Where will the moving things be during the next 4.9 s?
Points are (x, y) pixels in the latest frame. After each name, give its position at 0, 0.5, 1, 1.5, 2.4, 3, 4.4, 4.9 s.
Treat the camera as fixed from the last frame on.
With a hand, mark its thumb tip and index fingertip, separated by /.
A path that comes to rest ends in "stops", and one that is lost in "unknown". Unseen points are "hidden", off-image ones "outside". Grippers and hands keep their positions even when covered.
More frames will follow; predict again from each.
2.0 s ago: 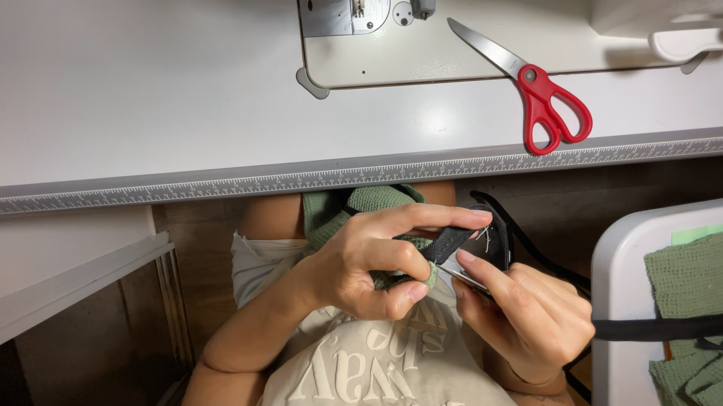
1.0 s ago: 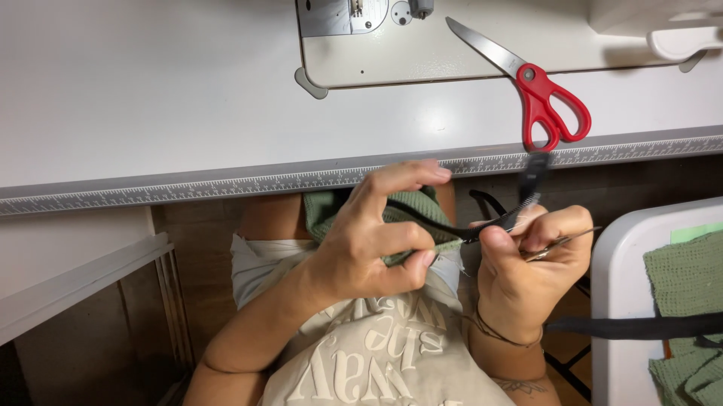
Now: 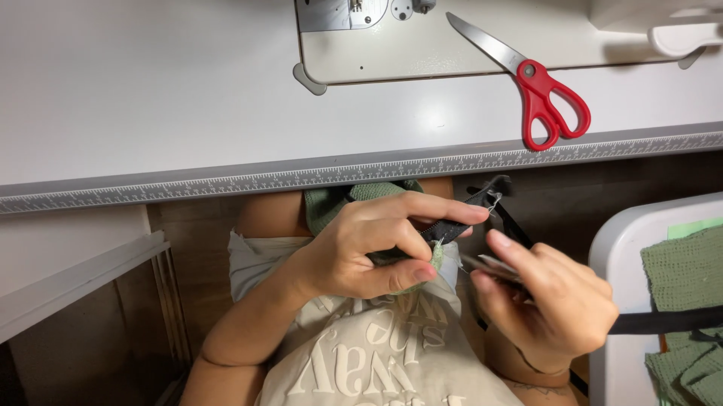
metal thread snips: (499, 271) (472, 267) (471, 269) (460, 260) (514, 237) (562, 261) (473, 261) (460, 248)
black zipper tape: (454, 226) (455, 233) (455, 236) (453, 228) (465, 211) (515, 221) (449, 219) (450, 217)
left hand: (431, 270)/(423, 268) (428, 278)/(416, 275) (434, 282)/(419, 280) (434, 272)/(422, 275) (450, 283)/(447, 279) (459, 238)/(424, 231) (440, 264)/(412, 255) (445, 266)/(412, 256)
right hand: (483, 261)/(499, 233) (469, 264)/(484, 238) (471, 266)/(484, 242) (461, 260)/(474, 229) (466, 251)/(515, 239) (497, 231)/(547, 258) (475, 257)/(494, 238) (463, 250)/(477, 228)

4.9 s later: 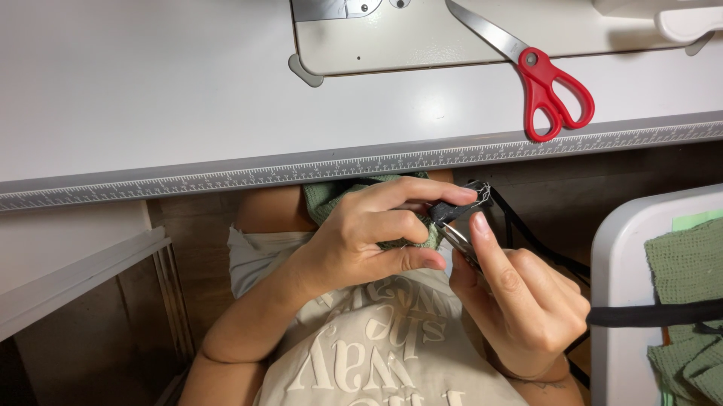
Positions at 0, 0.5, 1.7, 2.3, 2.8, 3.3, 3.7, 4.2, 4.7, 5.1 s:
metal thread snips: (461, 242) (533, 242) (543, 235) (495, 204) (505, 263) (464, 265) (462, 262) (470, 272) (497, 282) (503, 232)
green waffle fabric piece: (352, 189) (349, 194) (365, 193) (354, 193) (359, 185) (373, 186) stops
black zipper tape: (450, 211) (458, 206) (526, 210) (458, 190) (452, 193) (464, 199) (459, 198) (459, 198) (458, 219) (470, 208)
left hand: (444, 261)/(411, 251) (449, 255)/(410, 251) (422, 229)/(439, 221) (442, 254)/(431, 254) (439, 257)/(413, 249) (448, 271)/(420, 264) (445, 269)/(420, 263) (448, 282)/(413, 269) (448, 273)/(411, 270) (458, 268)/(412, 262)
right hand: (464, 244)/(478, 222) (518, 236)/(548, 213) (484, 226)/(553, 225) (454, 213)/(492, 207) (476, 258)/(523, 234) (472, 269)/(488, 265) (484, 278)/(481, 268) (466, 270)/(489, 258) (482, 268)/(517, 262) (466, 244)/(518, 217)

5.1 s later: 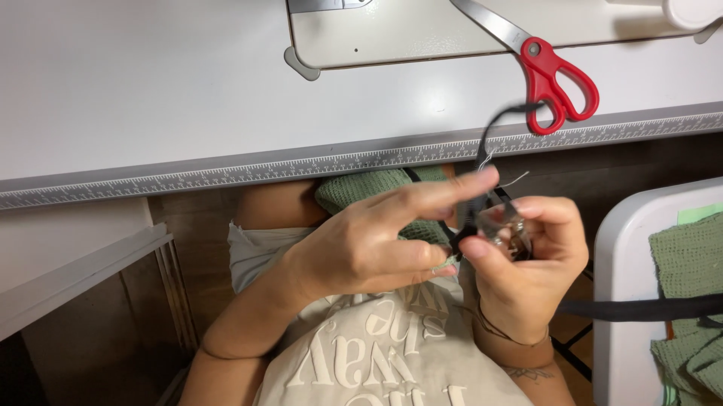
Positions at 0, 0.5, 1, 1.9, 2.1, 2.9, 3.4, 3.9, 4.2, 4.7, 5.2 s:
metal thread snips: (505, 229) (550, 215) (492, 193) (472, 263) (471, 263) (458, 255) (452, 252) (524, 241) (580, 241) (517, 178) (479, 262)
black zipper tape: (471, 205) (521, 200) (458, 193) (465, 198) (465, 195) (455, 211) (461, 215) (480, 198) (525, 211) (457, 183) (448, 213)
left hand: (459, 267)/(412, 261) (450, 231)/(438, 212) (453, 268)/(434, 262) (449, 271)/(417, 264) (450, 271)/(418, 262) (446, 272)/(404, 255) (456, 284)/(407, 269) (453, 254)/(412, 249) (443, 219)/(429, 215) (441, 271)/(429, 260) (426, 260)/(405, 249)
right hand: (467, 242)/(521, 214) (508, 216)/(542, 214) (465, 205)/(485, 202) (482, 260)/(487, 239) (481, 261)/(488, 239) (462, 250)/(473, 235) (468, 249)/(464, 233) (461, 222)/(525, 239) (511, 220)/(556, 242) (461, 192)/(499, 197) (478, 254)/(498, 232)

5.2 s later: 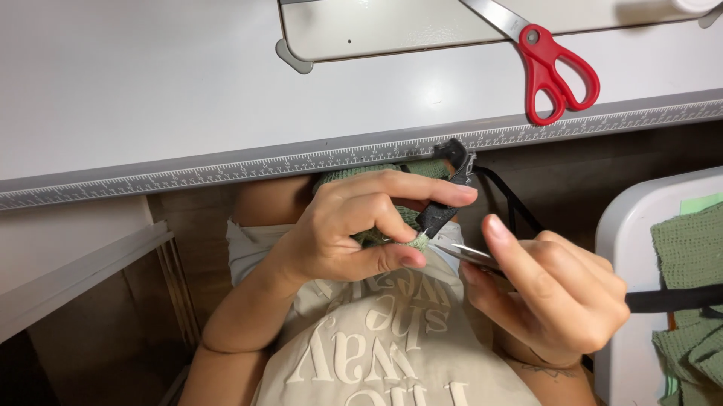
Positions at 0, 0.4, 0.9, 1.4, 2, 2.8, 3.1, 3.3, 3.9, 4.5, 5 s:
metal thread snips: (477, 257) (463, 253) (449, 242) (510, 233) (577, 209) (457, 251) (449, 240) (448, 239) (450, 244) (440, 234) (493, 220)
black zipper tape: (443, 209) (446, 210) (446, 205) (456, 200) (504, 191) (444, 212) (445, 211) (445, 210) (447, 210) (448, 201) (461, 196)
left hand: (421, 257)/(400, 246) (426, 264)/(407, 252) (431, 264)/(404, 246) (440, 266)/(416, 252) (451, 235)/(433, 220) (431, 260)/(407, 250) (435, 260)/(409, 246) (435, 260)/(409, 246) (436, 260)/(410, 248) (439, 263)/(415, 249) (447, 259)/(419, 253)
right hand: (475, 249)/(495, 226) (477, 250)/(481, 226) (467, 238)/(460, 218) (455, 254)/(513, 234) (495, 205)/(548, 216) (474, 252)/(475, 244) (478, 242)/(467, 237) (471, 241)/(465, 238) (472, 240)/(468, 241) (461, 248)/(456, 229) (441, 232)/(499, 196)

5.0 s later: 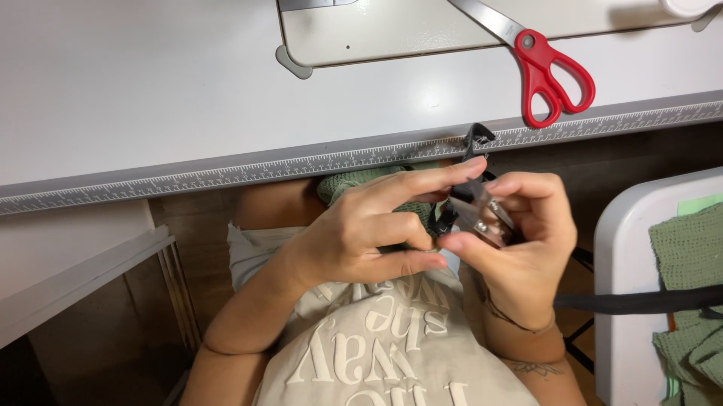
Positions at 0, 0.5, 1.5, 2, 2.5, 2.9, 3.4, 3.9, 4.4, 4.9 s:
metal thread snips: (491, 221) (548, 216) (472, 251) (465, 250) (529, 258) (574, 206) (597, 203) (540, 199) (480, 263) (481, 259)
green waffle fabric piece: (364, 179) (370, 180) (370, 176) (367, 177) (364, 179) (400, 196) (361, 179) (371, 177) (376, 177) (377, 175)
black zipper tape: (460, 197) (519, 201) (446, 209) (444, 205) (448, 203) (521, 189) (535, 192) (483, 172) (462, 193) (459, 209)
left hand: (445, 259)/(418, 253) (464, 243)/(430, 217) (447, 247)/(410, 247) (450, 253)/(408, 248) (447, 256)/(413, 251) (447, 225)/(410, 234) (460, 235)/(439, 223) (442, 261)/(409, 251) stops
right hand: (441, 233)/(497, 197) (501, 214)/(559, 201) (478, 252)/(498, 248) (470, 250)/(490, 243) (507, 253)/(522, 254) (490, 202)/(574, 203) (527, 207)/(587, 196) (548, 218)/(552, 220) (467, 266)/(492, 246) (469, 252)/(496, 241)

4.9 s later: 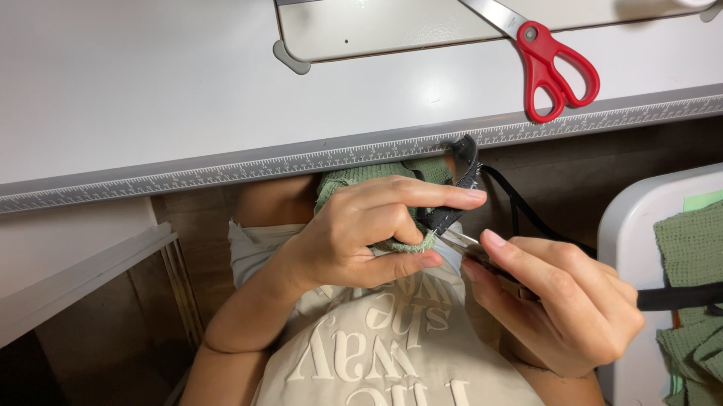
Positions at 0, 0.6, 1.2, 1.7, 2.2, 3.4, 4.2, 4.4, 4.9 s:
metal thread snips: (480, 257) (469, 250) (454, 238) (539, 210) (565, 223) (462, 248) (443, 235) (438, 234) (434, 241)
green waffle fabric piece: (373, 173) (373, 172) (369, 172) (361, 181) (369, 180) (360, 174) (350, 173) stops
black zipper tape: (456, 206) (453, 209) (456, 201) (489, 186) (513, 195) (446, 205) (443, 199) (444, 199) (446, 204)
left hand: (440, 258)/(401, 250) (445, 257)/(407, 251) (448, 262)/(407, 251) (448, 250)/(414, 248) (450, 221)/(438, 215) (441, 253)/(399, 249) (443, 242)/(399, 244) (444, 244)/(394, 244) (444, 259)/(386, 256)
right hand: (468, 250)/(495, 239) (470, 250)/(493, 242) (462, 247)/(476, 238) (474, 211)/(542, 206) (493, 213)/(578, 222) (467, 265)/(483, 241) (457, 247)/(463, 231) (453, 243)/(457, 229) (455, 256)/(451, 241)

